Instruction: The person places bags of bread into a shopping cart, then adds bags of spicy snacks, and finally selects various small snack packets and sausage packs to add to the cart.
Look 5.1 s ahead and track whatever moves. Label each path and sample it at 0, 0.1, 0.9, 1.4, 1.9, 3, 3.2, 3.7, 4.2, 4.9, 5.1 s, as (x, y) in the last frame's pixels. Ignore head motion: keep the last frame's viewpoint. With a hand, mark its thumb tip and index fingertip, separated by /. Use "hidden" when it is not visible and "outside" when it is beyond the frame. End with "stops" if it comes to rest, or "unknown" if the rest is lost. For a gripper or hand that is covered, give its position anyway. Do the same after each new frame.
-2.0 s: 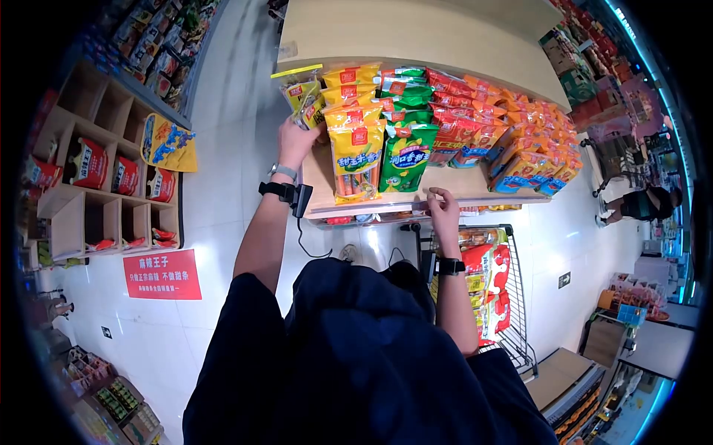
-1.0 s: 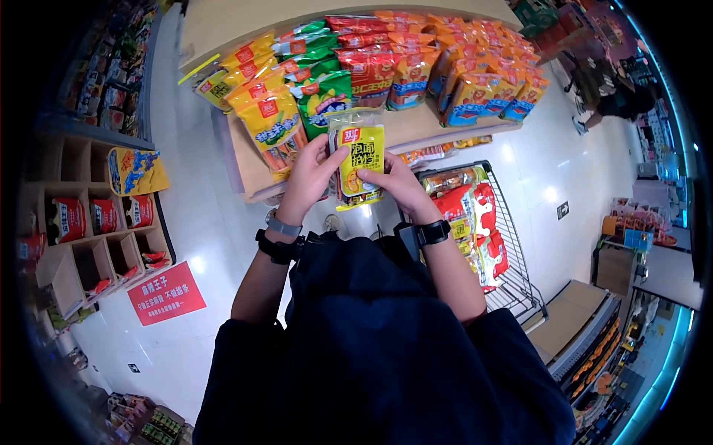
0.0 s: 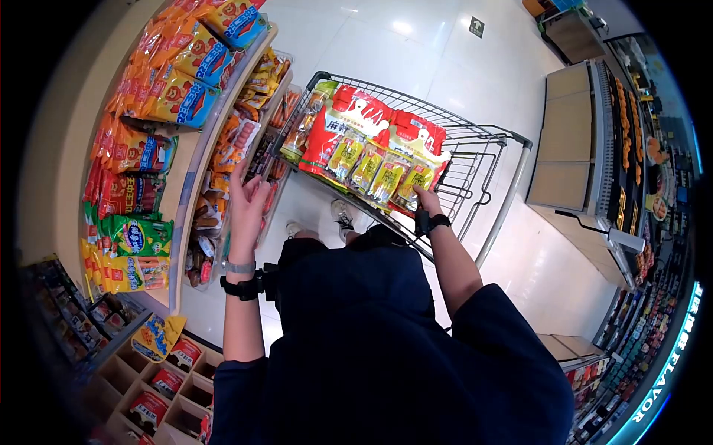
small yellow sausage packet: (416, 184) (413, 186) (396, 202) stops
yellow corn sausage bag: (136, 274) (136, 274) (136, 274) (140, 282) (145, 290) (372, 121) (366, 127) (365, 125) (373, 128) (383, 131) (383, 131)
yellow corn sausage bag: (118, 278) (118, 278) (118, 278) (118, 278) (118, 278) (118, 278) (118, 278) (118, 278) (130, 279) (148, 318) (156, 314)
left hand: (265, 180)/(243, 158) (263, 176)/(240, 156) (137, 284)/(128, 279) (128, 304)/(119, 306) (139, 316)/(133, 310) (168, 205)/(170, 196) (167, 241)/(167, 233) (146, 287)/(146, 280) (125, 292)/(121, 292) (135, 347)/(131, 342) (143, 343)/(141, 337)
right hand: (414, 183)/(413, 182) (405, 189)/(410, 189) (264, 172)/(271, 148) (133, 303)/(126, 291) (131, 305)/(127, 294) (372, 122)/(369, 127) (363, 129)/(378, 132) (346, 139)/(355, 133) (283, 151)/(288, 143) (144, 337)/(140, 325) (151, 330)/(151, 322)

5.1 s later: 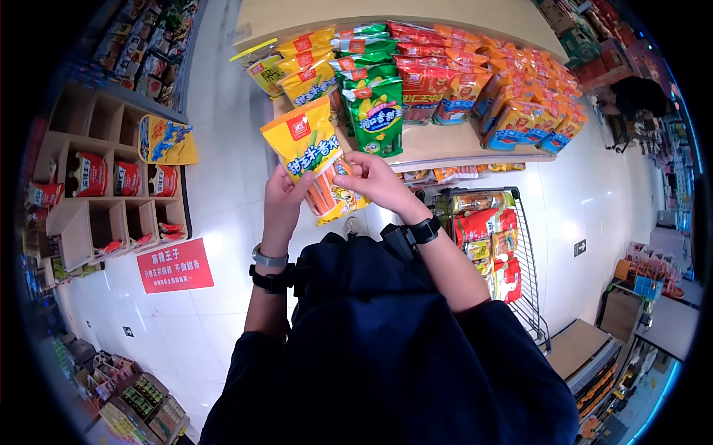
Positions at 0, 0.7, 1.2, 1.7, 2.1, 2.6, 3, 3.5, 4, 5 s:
yellow corn sausage bag: (314, 159) (516, 224) (506, 236) stops
yellow corn sausage bag: (312, 83) (312, 83) (312, 83) (312, 83) (307, 80) (291, 107) (316, 161) (419, 185) (520, 269) (512, 269)
left hand: (310, 169)/(308, 159) (490, 155)/(486, 147) (507, 175)/(502, 167) (437, 144)/(433, 135) (316, 81)/(293, 74) (289, 106)/(287, 98) (296, 167)/(297, 155) (412, 189)/(411, 170) (499, 205)/(495, 193) (427, 157)/(426, 148)
right hand: (337, 176)/(336, 168) (530, 234)/(524, 231) (521, 266)/(520, 268) (512, 253)/(512, 253) (502, 228)/(502, 224) (449, 149)/(447, 138) (315, 175)/(315, 160) (438, 198)/(431, 190) (531, 269)/(527, 270) (514, 267)/(525, 270)

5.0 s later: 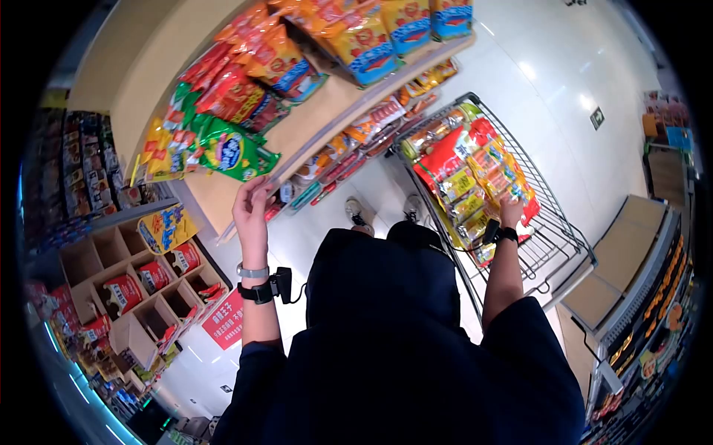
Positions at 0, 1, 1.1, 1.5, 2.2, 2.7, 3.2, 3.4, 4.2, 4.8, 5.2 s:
yellow corn sausage bag: (170, 159) (167, 200) (180, 201) (260, 166) (534, 205) (531, 209) (526, 211) (529, 215) stops
green corn sausage bag: (231, 150) (231, 150) (231, 150) (231, 150) (231, 150) (231, 150) (231, 150) (231, 150) (217, 163) (217, 182) (401, 138)
left hand: (261, 186)/(262, 174) (174, 215)/(169, 204) (185, 221)/(174, 203) (267, 208)/(245, 172) (433, 151)/(430, 134) (448, 171)/(443, 156) (404, 180)/(403, 167) (333, 175)/(336, 161) (221, 176)/(216, 164) (212, 185)/(221, 177) (340, 137)/(351, 114)
right hand: (502, 195)/(518, 191) (273, 169)/(277, 145) (243, 189)/(243, 164) (269, 201)/(266, 178) (541, 211)/(535, 209) (527, 217)/(538, 218) (522, 213)/(534, 212) (515, 217)/(530, 213) (314, 143)/(312, 119) (243, 193)/(244, 177) (418, 160)/(419, 151)

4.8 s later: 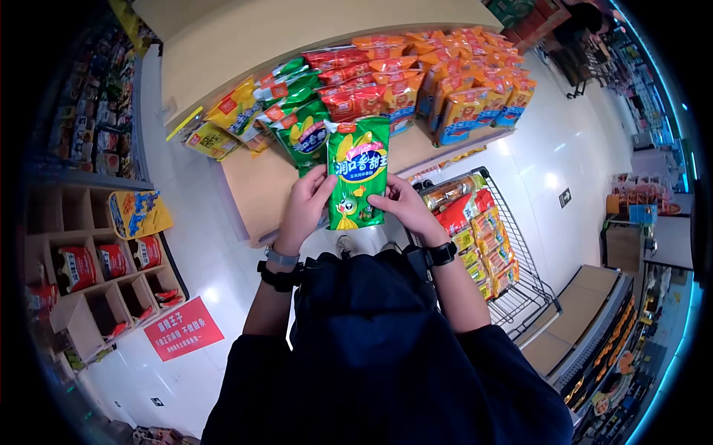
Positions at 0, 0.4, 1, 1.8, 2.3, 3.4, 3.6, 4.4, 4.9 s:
green corn sausage bag: (358, 172) (491, 194) (500, 286) (498, 294) (498, 294) (498, 294) (498, 294) (498, 294) hidden
green corn sausage bag: (305, 136) (305, 136) (305, 136) (305, 136) (306, 140) (362, 166) (411, 169) (475, 278) (475, 278)
left hand: (334, 173)/(341, 170) (460, 179)/(471, 165) (513, 181)/(509, 179) (423, 170)/(418, 160) (306, 158)/(288, 147) (383, 171)/(376, 153) (446, 177)/(442, 161) (491, 219)/(482, 204) (469, 206)/(464, 191)
right hand: (367, 195)/(363, 180) (494, 212)/(490, 205) (494, 295)/(492, 293) (499, 254)/(511, 250) (417, 170)/(411, 160) (398, 193)/(393, 180) (458, 200)/(451, 188) (490, 281)/(488, 285) (492, 277)/(492, 281)

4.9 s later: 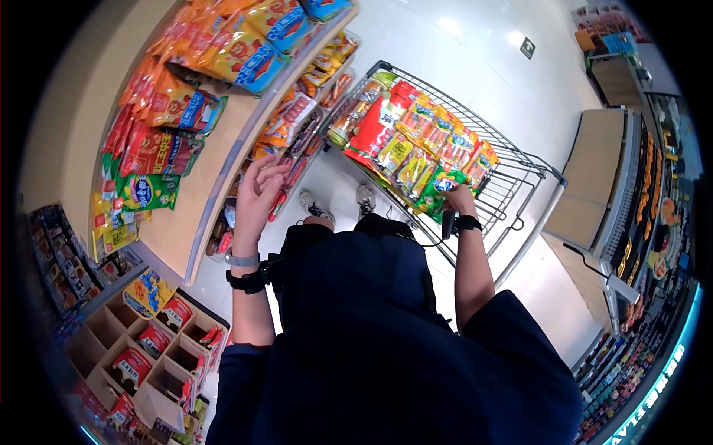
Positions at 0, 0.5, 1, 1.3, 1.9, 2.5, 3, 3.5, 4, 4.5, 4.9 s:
green corn sausage bag: (441, 189) (456, 189) stops
green corn sausage bag: (146, 191) (146, 191) (154, 209) (151, 236) (329, 124) (422, 174) (413, 176) stops
green corn sausage bag: (132, 183) (132, 183) (132, 183) (132, 183) (132, 183) (132, 183) (132, 183) (136, 188) (140, 205) (153, 204) (214, 132)
left hand: (279, 172)/(276, 152) (119, 225)/(116, 226) (140, 221)/(131, 221) (124, 252)/(125, 241) (227, 147)/(233, 132) (272, 178)/(263, 162) (222, 199)/(219, 185) (120, 202)/(110, 207) (120, 222)/(112, 220) (121, 222)/(117, 209) (145, 177)/(161, 163)
right hand: (442, 191)/(446, 193) (293, 151)/(296, 136) (198, 178)/(197, 161) (172, 214)/(172, 200) (340, 126)/(342, 128) (430, 172)/(434, 173) (406, 151)/(412, 146) (325, 121)/(332, 111) (199, 128)/(199, 127) (151, 204)/(158, 204) (219, 138)/(223, 132)

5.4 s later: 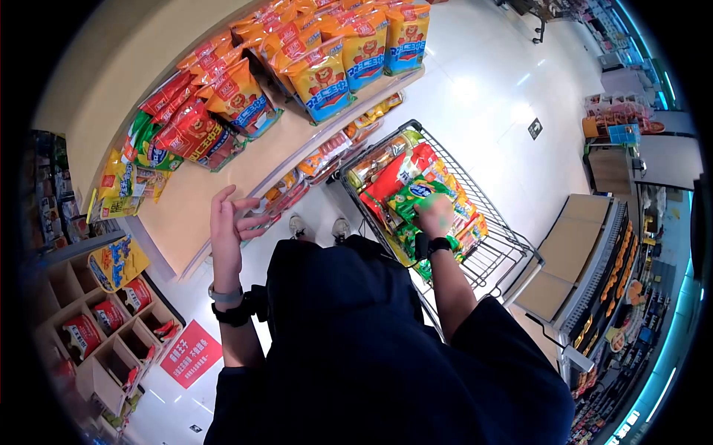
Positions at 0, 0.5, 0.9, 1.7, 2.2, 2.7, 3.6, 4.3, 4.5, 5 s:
green corn sausage bag: (418, 197) (407, 211) (402, 212) (402, 212) (402, 212) (402, 212) (402, 212) (402, 212) hidden hidden
red ham sausage bag: (202, 136) (202, 136) (197, 140) (175, 201) (187, 201) (377, 162) (479, 226) (470, 241) stops
red ham sausage bag: (176, 109) (176, 109) (176, 109) (176, 109) (176, 109) (176, 109) (176, 109) (196, 135) (186, 149) (218, 199)
left hand: (224, 198)/(236, 184) (265, 202)/(266, 190) (198, 160)/(179, 155) (163, 209)/(166, 192) (183, 209)/(186, 194) (242, 165)/(244, 151) (309, 165)/(306, 156) (201, 144)/(189, 137) (180, 157)/(176, 150) (208, 211)/(210, 200)
right hand: (411, 213)/(415, 208) (405, 220)/(407, 206) (408, 204)/(406, 200) (221, 212)/(220, 199) (208, 226)/(206, 215) (388, 182)/(385, 179) (467, 238)/(470, 234) (415, 175)/(421, 164) (331, 156)/(329, 140) (235, 220)/(236, 212)

